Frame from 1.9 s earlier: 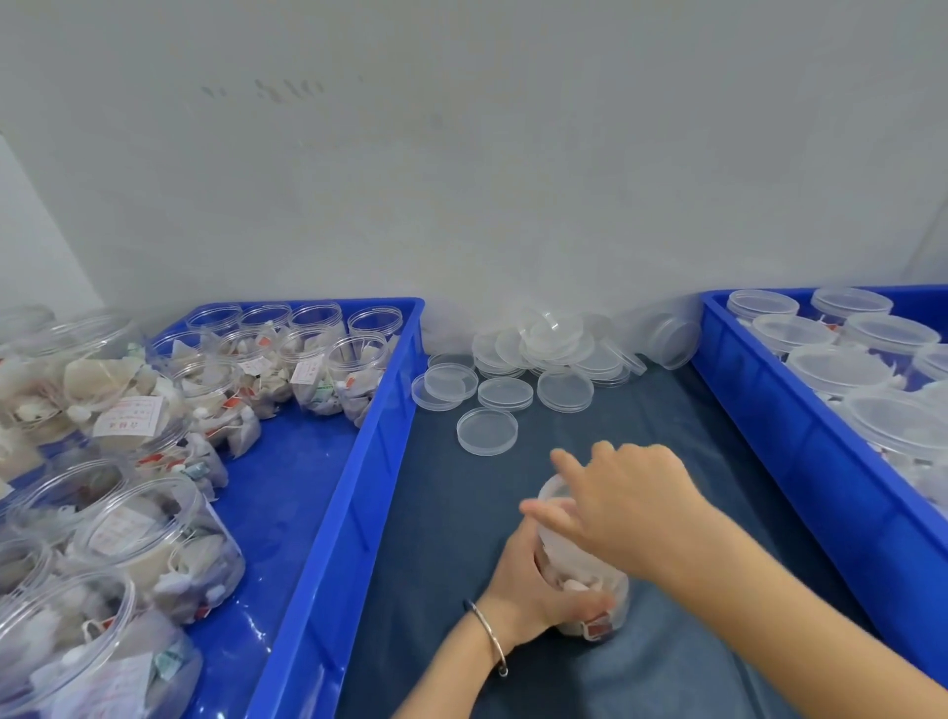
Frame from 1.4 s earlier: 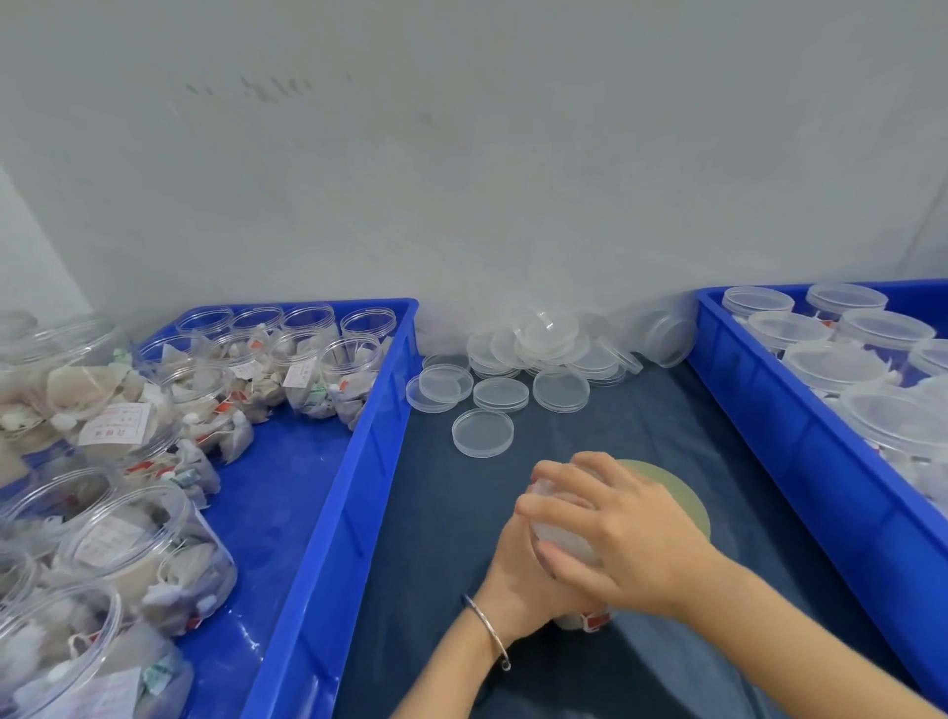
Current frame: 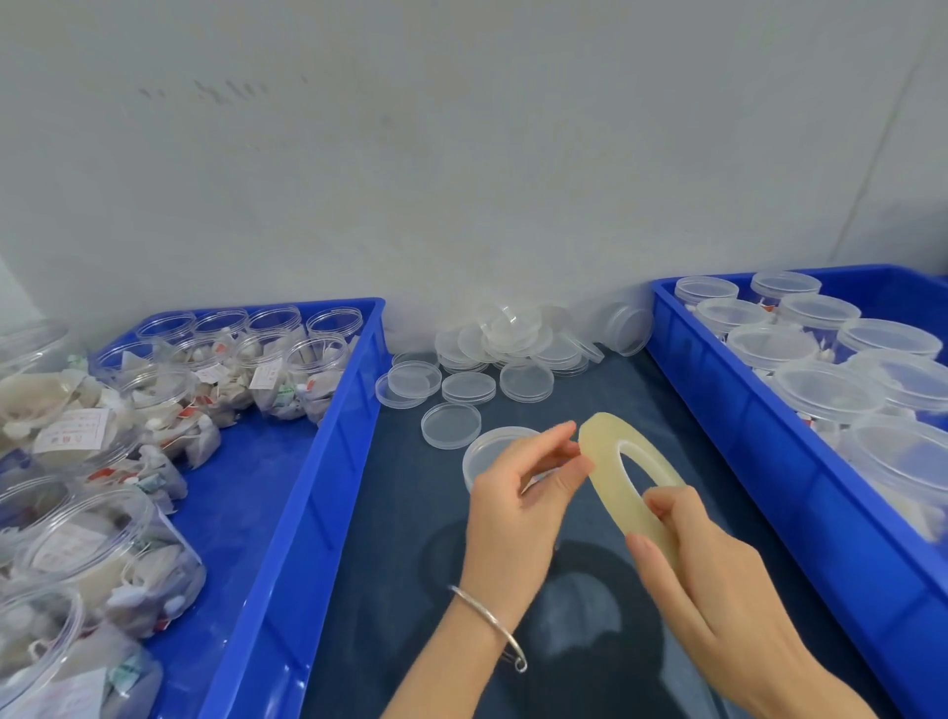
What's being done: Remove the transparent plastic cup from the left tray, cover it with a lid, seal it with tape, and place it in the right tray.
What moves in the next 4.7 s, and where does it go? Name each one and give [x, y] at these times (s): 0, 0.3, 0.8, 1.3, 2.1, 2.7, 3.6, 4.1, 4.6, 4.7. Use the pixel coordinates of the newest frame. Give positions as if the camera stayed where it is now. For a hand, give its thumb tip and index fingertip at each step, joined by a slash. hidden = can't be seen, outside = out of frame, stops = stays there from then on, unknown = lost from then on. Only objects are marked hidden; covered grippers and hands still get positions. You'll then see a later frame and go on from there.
clear plastic cup of sachets: [507, 497] [507, 497] [507, 497] [507, 497] [507, 497] [507, 497] [520, 519] [520, 518] [508, 516] [507, 516]
round translucent lid: [504, 461] [504, 461] [504, 461] [504, 461] [504, 461] [504, 461] [523, 464] [518, 465] [504, 463] [504, 463]
yellowish tape roll: [637, 489] [656, 500] [671, 490] [684, 465] [642, 469] [646, 472] [651, 474] [616, 486] [701, 492] [697, 472]
left hand: [586, 463]/[590, 432] [570, 457]/[580, 460] [625, 470]/[597, 426] [578, 460]/[571, 485] [475, 517]/[476, 528] [478, 522]/[478, 536] [488, 495]/[482, 454] [562, 516]/[520, 464] [530, 527]/[502, 466] [529, 529]/[502, 466]
right hand: [624, 538]/[637, 540] [628, 554]/[640, 541] [649, 544]/[660, 534] [672, 483]/[683, 447] [574, 475]/[555, 456] [573, 473]/[554, 466] [576, 500]/[563, 479] [580, 491]/[581, 431] [710, 471]/[756, 498] [707, 470]/[742, 493]

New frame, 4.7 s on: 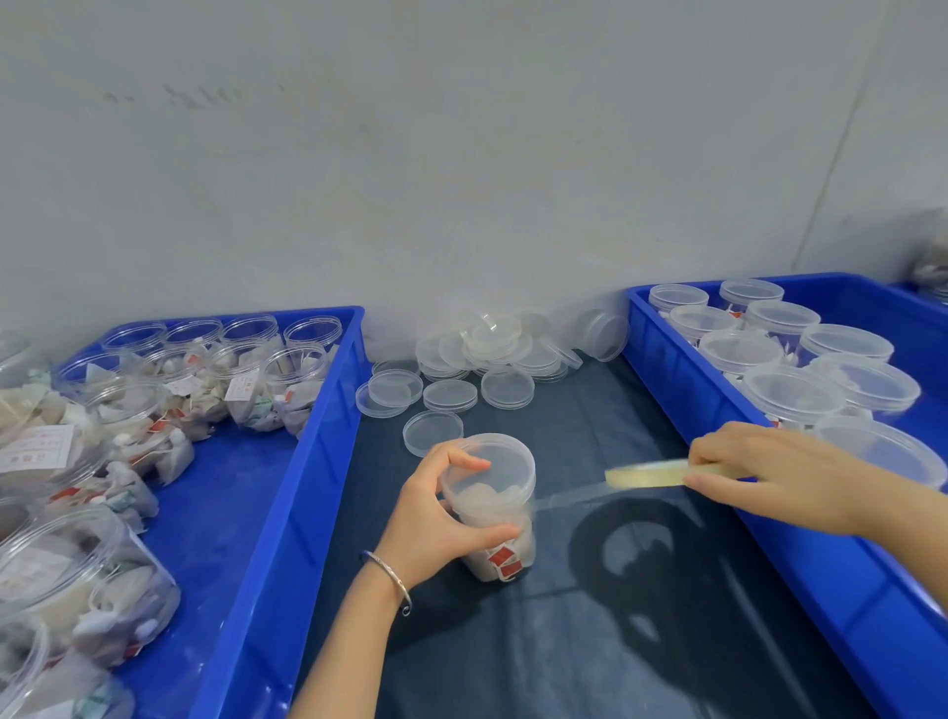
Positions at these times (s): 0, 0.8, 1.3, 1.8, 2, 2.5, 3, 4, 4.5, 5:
clear plastic cup of sachets: [495, 525] [488, 529] [496, 525] [492, 526] [484, 520] [486, 514] [496, 515] [498, 522] [483, 519] [482, 509]
round translucent lid: [489, 471] [486, 475] [497, 470] [485, 470] [479, 471] [479, 465] [486, 465] [487, 475] [476, 470] [475, 457]
yellowish tape roll: [674, 474] [556, 382] [544, 393] [545, 407] [562, 421] [556, 433] [587, 400] [575, 415] [611, 421] [696, 482]
left hand: [514, 535]/[486, 474] [505, 545]/[483, 479] [500, 531]/[500, 464] [531, 487]/[485, 424] [513, 509]/[504, 436] [531, 469]/[507, 448] [551, 484]/[513, 455] [520, 502]/[515, 434] [508, 507]/[474, 416] [511, 514]/[457, 413]
right hand: [683, 472]/[717, 493] [527, 413]/[555, 404] [514, 419]/[545, 416] [536, 438]/[555, 426] [555, 454]/[560, 437] [557, 469]/[547, 455] [566, 438]/[589, 431] [547, 442]/[574, 439] [590, 461]/[614, 459] [673, 543]/[692, 541]

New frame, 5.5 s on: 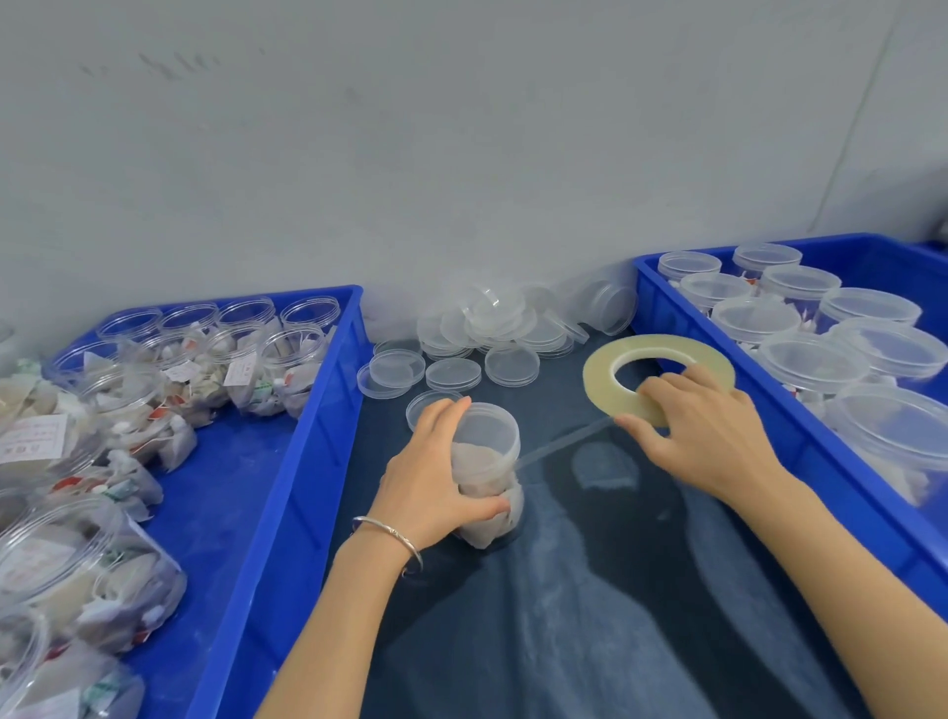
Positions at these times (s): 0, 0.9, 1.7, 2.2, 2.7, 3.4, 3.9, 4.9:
clear plastic cup of sachets: [484, 491] [477, 485] [486, 486] [490, 491] [492, 490] [493, 489] [496, 470] [587, 408]
round translucent lid: [478, 437] [475, 432] [473, 435] [483, 436] hidden hidden [488, 414] hidden
yellowish tape roll: [658, 381] [541, 364] [546, 399] [552, 386] [553, 375] [573, 393] [602, 408] [577, 458]
left hand: [510, 499]/[471, 392] [517, 501]/[496, 403] [508, 446]/[513, 415] [530, 437]/[525, 415] [530, 426]/[502, 407] [523, 421]/[511, 412] [502, 392]/[498, 385] [630, 387]/[605, 336]
right hand: [614, 410]/[643, 413] [508, 394]/[540, 393] [545, 425]/[551, 429] [536, 422]/[535, 404] [528, 411]/[534, 390] [537, 415]/[548, 408] [543, 410]/[559, 424] [561, 432]/[582, 343]

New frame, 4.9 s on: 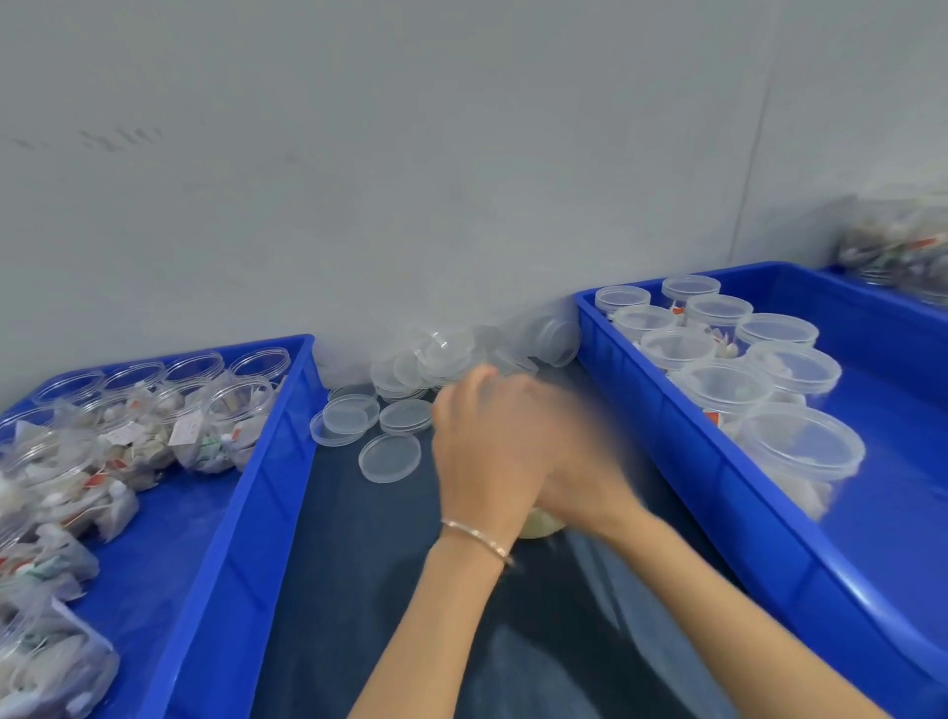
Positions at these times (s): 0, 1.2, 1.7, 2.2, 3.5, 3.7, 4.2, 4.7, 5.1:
clear plastic cup of sachets: [518, 445] [685, 332] stops
clear plastic cup of sachets: [44, 660] [44, 660] [44, 660] [44, 660] [78, 534] [190, 458] [457, 522] [466, 522] [456, 534]
round translucent lid: [390, 457] [390, 457] [390, 457] [390, 457] [390, 457] [390, 457] [390, 457] [392, 465] [383, 406]
right hand: [495, 470]/[510, 384] [820, 362]/[805, 384] [833, 359]/[836, 344] [304, 469]/[285, 443] [49, 571]/[103, 433] [182, 484]/[251, 374] [428, 578]/[471, 470] [435, 587]/[470, 479] [495, 489]/[515, 427]

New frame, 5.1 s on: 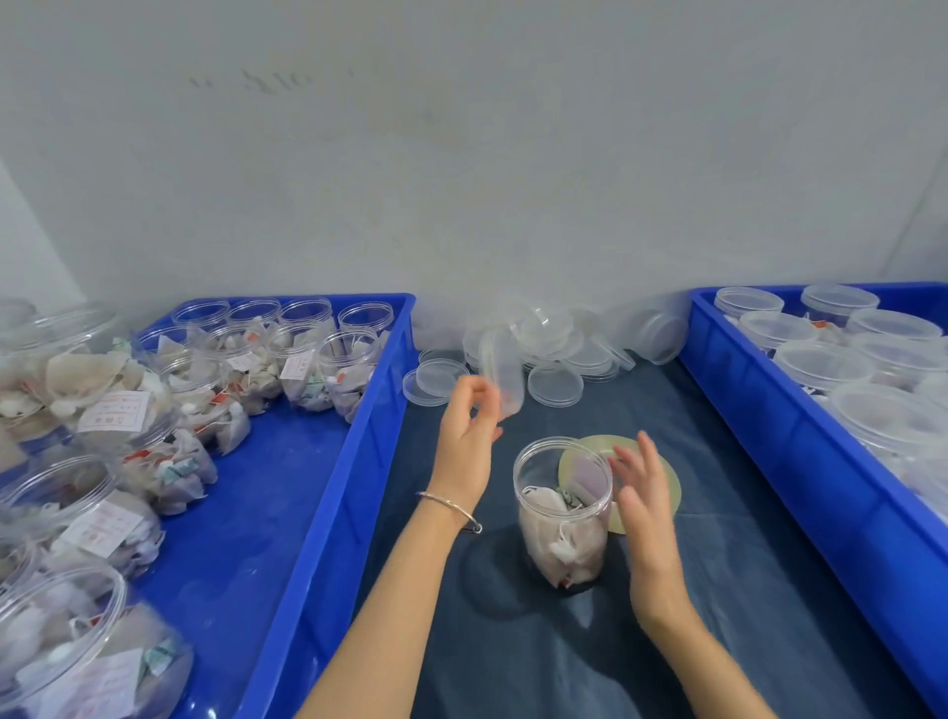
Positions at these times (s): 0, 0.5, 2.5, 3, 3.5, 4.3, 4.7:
yellowish tape roll: [621, 482] [621, 482] [621, 482] [621, 482] [643, 507] [654, 475] [659, 470]
clear plastic cup of sachets: [563, 514] [560, 516] hidden [567, 524] [541, 507] [567, 511] [567, 511]
round translucent lid: [501, 374] [581, 438] [570, 484] [566, 484] [538, 463] [556, 459] [556, 459]
left hand: [508, 389]/[515, 399] [587, 536]/[531, 425] unknown
right hand: [614, 477]/[638, 418] [549, 452]/[558, 379] [528, 497]/[533, 459] [617, 462]/[608, 430] [618, 536]/[634, 529] [664, 512]/[649, 491] [659, 513]/[653, 506]

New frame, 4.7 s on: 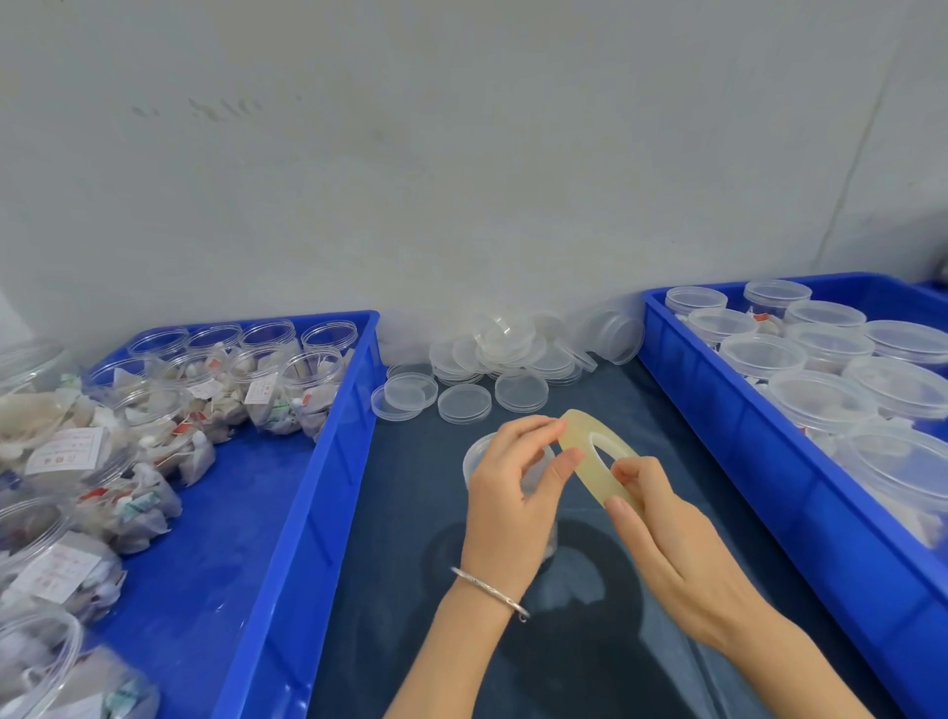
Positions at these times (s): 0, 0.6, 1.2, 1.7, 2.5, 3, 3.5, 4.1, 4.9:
yellowish tape roll: [607, 465] [615, 475] [619, 478] [611, 491] [618, 498] [619, 494] [643, 482] [635, 469] [640, 477]
left hand: [574, 448]/[568, 421] [557, 445]/[559, 437] [559, 451]/[565, 430] [559, 463]/[561, 460] [577, 487]/[550, 460] [548, 476]/[548, 489] [466, 534]/[472, 550] [467, 521]/[471, 536] [477, 494]/[474, 459]
right hand: [607, 506]/[603, 499] [606, 526]/[600, 513] [608, 529]/[600, 516] [620, 529]/[616, 518] [631, 523]/[629, 521] [619, 524]/[607, 492] [576, 513]/[546, 452] [580, 494]/[562, 459] [576, 508]/[559, 469]

